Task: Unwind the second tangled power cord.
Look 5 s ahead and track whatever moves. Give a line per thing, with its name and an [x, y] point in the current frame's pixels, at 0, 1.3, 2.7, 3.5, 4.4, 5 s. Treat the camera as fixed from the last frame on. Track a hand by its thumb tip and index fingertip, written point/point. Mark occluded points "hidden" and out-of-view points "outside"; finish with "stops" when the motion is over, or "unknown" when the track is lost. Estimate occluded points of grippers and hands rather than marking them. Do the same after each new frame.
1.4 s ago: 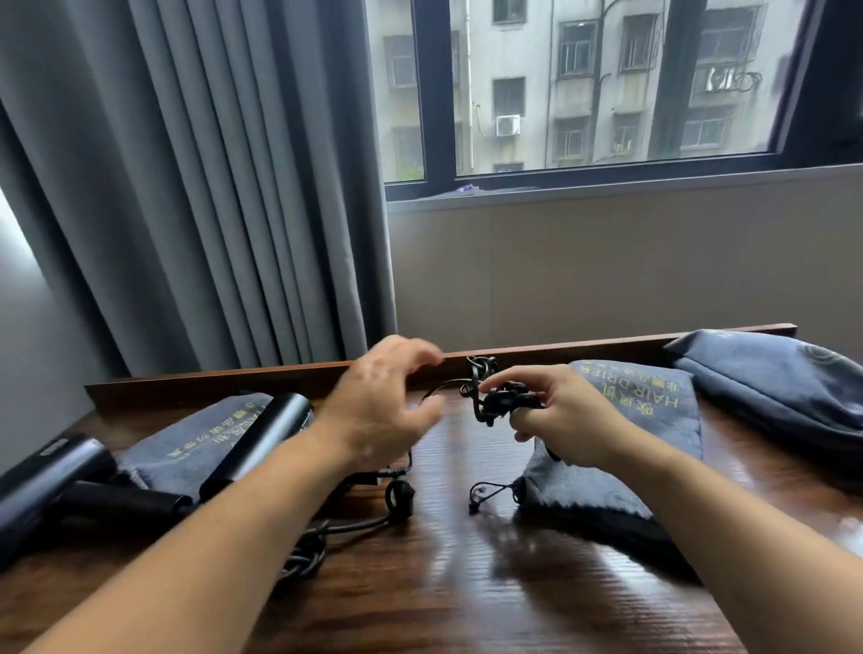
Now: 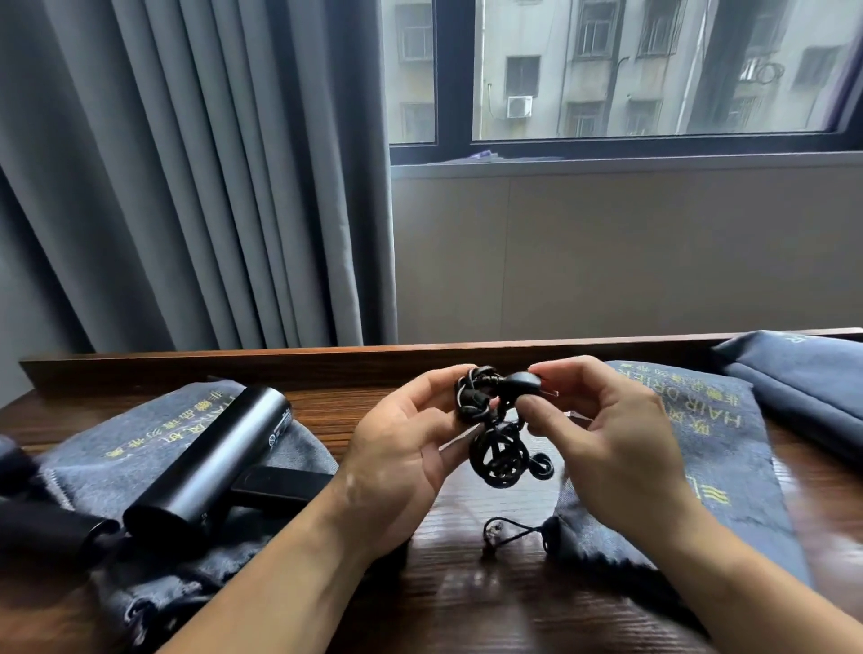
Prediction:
tangled black power cord with plug: [498, 434] [489, 459] [502, 449] [521, 463] [506, 472] [510, 480]
left hand: [471, 418]/[484, 376] [477, 427]/[482, 408] [446, 394]/[447, 362] [519, 445]/[501, 412] [508, 460]/[523, 416] [499, 433]/[511, 413]
right hand: [518, 399]/[527, 381] [476, 470]/[484, 385] [525, 386]/[522, 378] [573, 382]/[560, 366] [524, 418]/[531, 416] [515, 394]/[523, 409]

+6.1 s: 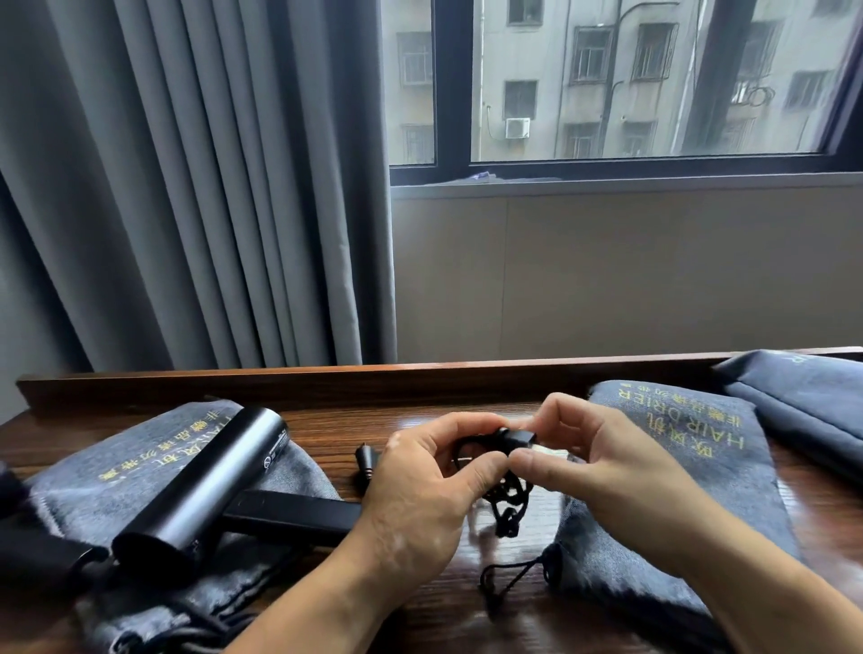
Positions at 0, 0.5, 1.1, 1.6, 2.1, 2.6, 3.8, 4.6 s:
tangled black power cord with plug: [504, 479] [495, 476] [505, 477] [499, 494] [494, 478] [503, 471] [490, 460] [486, 517]
left hand: [501, 456]/[507, 423] [483, 430]/[505, 406] [474, 427]/[489, 412] [508, 451]/[502, 454] [501, 430]/[498, 417] [449, 411]/[476, 409] [541, 477]/[500, 393] [503, 440]/[472, 422]
right hand: [507, 459]/[528, 457] [501, 452]/[476, 432] [491, 469]/[512, 449] [480, 486]/[515, 467] [479, 449]/[529, 449] [480, 459]/[538, 448] [500, 457]/[499, 457] [605, 375]/[602, 397]

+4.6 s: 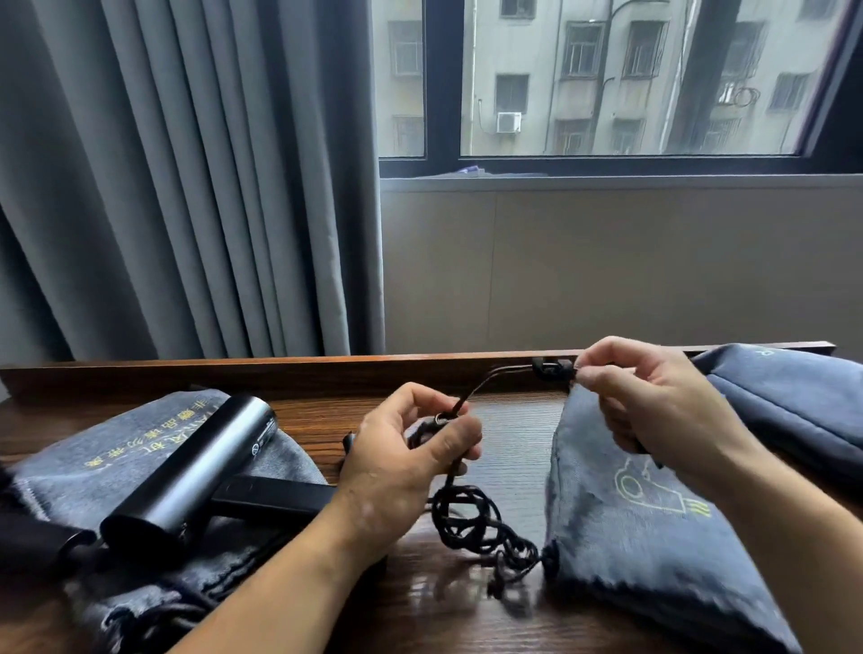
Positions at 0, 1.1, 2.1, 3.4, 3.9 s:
tangled black power cord with plug: [468, 499] [512, 517] [480, 518] [480, 508] [497, 523]
left hand: [485, 425]/[456, 409] [542, 500]/[533, 443] [480, 446]/[498, 434] [452, 406]/[467, 412] [488, 417]/[494, 437]
right hand: [583, 365]/[579, 385] [508, 444]/[516, 434] [558, 385]/[569, 403] [534, 448]/[541, 441] [529, 442]/[540, 446]

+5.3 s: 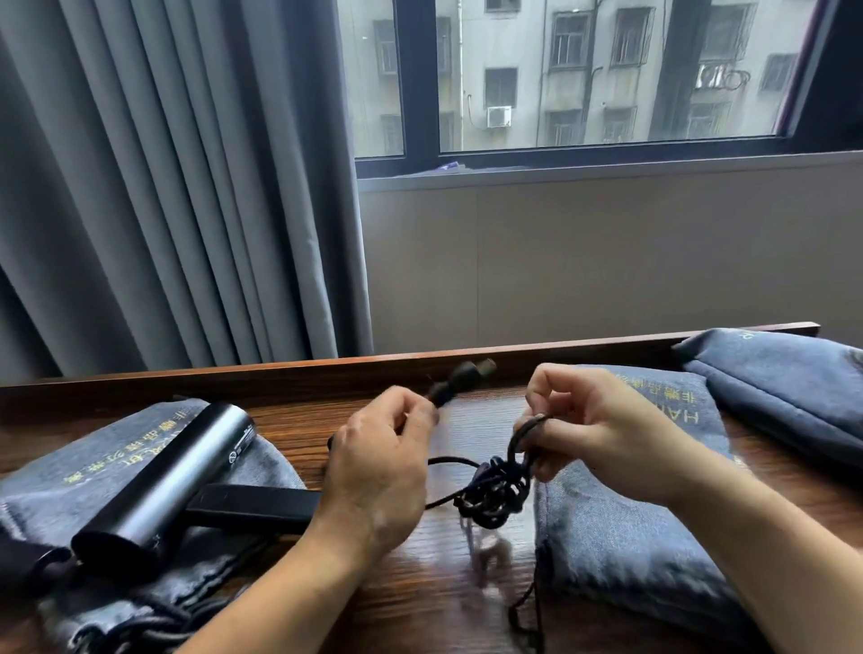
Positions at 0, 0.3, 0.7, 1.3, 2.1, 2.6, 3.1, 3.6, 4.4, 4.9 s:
tangled black power cord with plug: [492, 485] [511, 475] [504, 455] [480, 467] [491, 475] [491, 481] [484, 470] [473, 476] [490, 488] [472, 480]
left hand: [431, 398]/[441, 433] [392, 411]/[394, 394] [437, 439]/[435, 390] [453, 457]/[451, 454] [397, 403]/[384, 420] [457, 443]/[451, 371] [441, 416]/[466, 422] [441, 404]/[455, 418] [457, 424]/[463, 413] [433, 414]/[444, 405]
right hand: [516, 428]/[543, 418] [542, 422]/[543, 398] [543, 383]/[557, 369] [498, 395]/[528, 390] [479, 426]/[487, 410] [475, 431]/[474, 408] [485, 424]/[467, 389] [481, 442]/[463, 431] [488, 415]/[461, 402] [450, 456]/[441, 419]

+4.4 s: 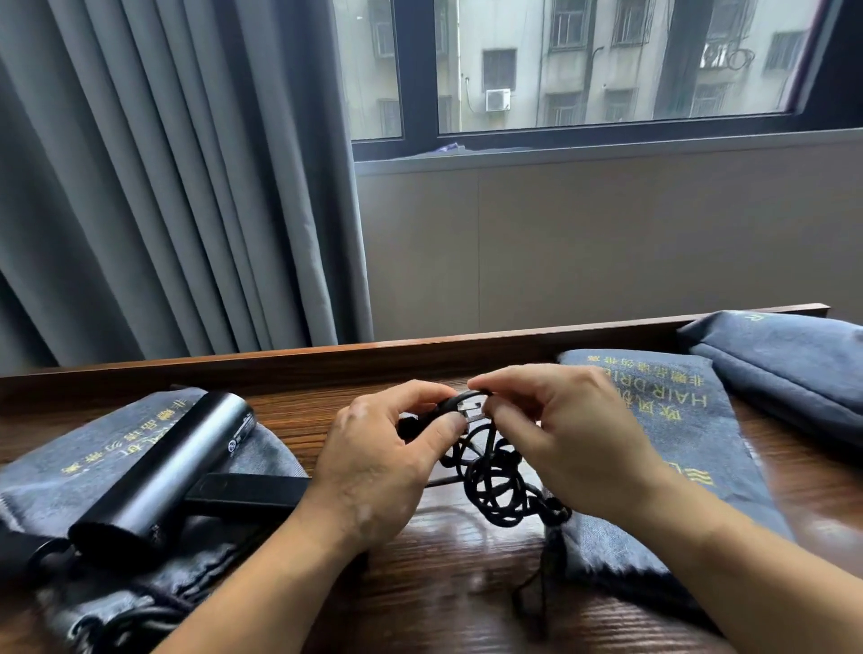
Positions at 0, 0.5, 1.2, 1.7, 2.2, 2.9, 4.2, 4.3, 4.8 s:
tangled black power cord with plug: [496, 475] [478, 467] [465, 433] [465, 454] [476, 478] [448, 448] [492, 487] [491, 485] [472, 466]
left hand: [461, 409]/[467, 398] [436, 400]/[448, 390] [460, 425]/[465, 381] [450, 424]/[454, 388] [480, 458]/[481, 413] [434, 404]/[433, 386] [486, 431]/[479, 425] [466, 410]/[477, 433] [444, 414]/[443, 388]
right hand: [493, 400]/[465, 388] [455, 443]/[445, 404] [580, 308]/[577, 331] [673, 336]/[668, 349] [479, 440]/[466, 385] [592, 352]/[623, 364] [491, 397]/[490, 395] [478, 408]/[482, 406] [496, 406]/[489, 406]

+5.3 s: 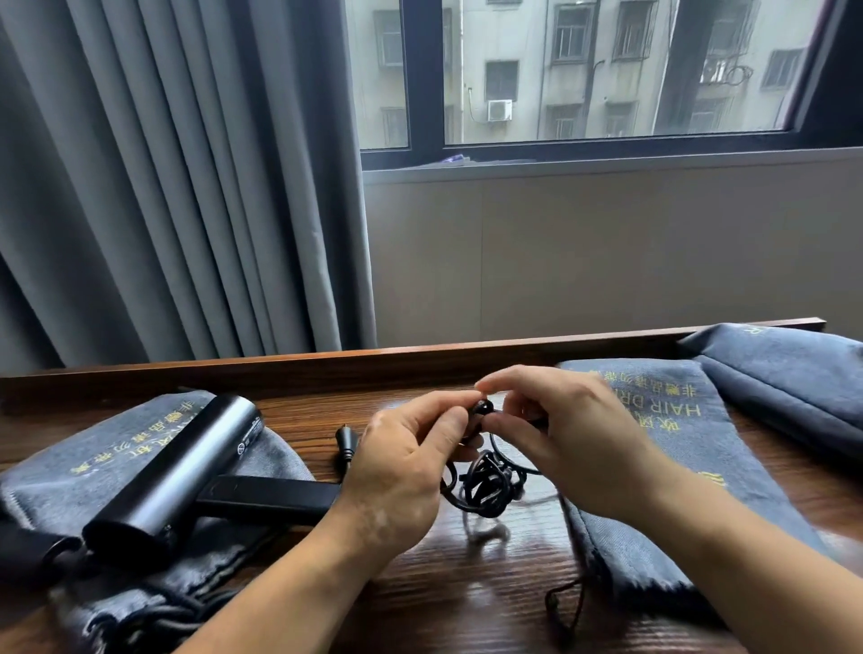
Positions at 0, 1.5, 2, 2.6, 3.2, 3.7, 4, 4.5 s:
tangled black power cord with plug: [487, 475] [490, 507] [479, 461] [489, 457] [505, 475] [496, 477] [498, 477] [490, 473]
left hand: [465, 406]/[487, 396] [472, 447]/[485, 450] [415, 405]/[435, 401] [413, 376]/[423, 406] [491, 434]/[495, 439] [430, 413]/[452, 391] [479, 417]/[492, 413] [392, 364]/[408, 387]
right hand: [481, 420]/[476, 390] [465, 486]/[487, 462] [485, 453]/[501, 435] [503, 444]/[530, 424] [495, 442]/[534, 429] [495, 449]/[527, 442] [501, 446]/[528, 437] [507, 463]/[562, 436]

